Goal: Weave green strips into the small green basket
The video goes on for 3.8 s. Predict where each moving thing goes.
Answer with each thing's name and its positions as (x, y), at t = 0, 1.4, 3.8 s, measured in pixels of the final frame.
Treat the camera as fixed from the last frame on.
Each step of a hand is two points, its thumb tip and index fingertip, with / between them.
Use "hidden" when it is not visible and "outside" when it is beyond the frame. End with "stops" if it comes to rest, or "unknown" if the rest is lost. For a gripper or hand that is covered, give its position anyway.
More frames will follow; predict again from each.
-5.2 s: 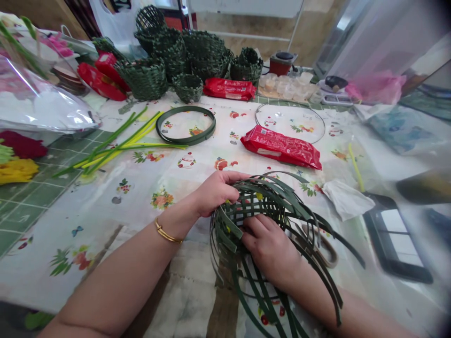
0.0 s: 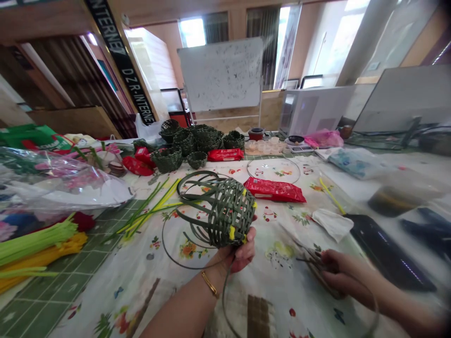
partly woven green basket with yellow clips: (230, 212) (239, 213) (239, 205)
metal scissors: hidden (283, 242) (303, 241)
left hand: (247, 228)/(254, 218) (252, 231)/(256, 241) (222, 205)/(222, 203)

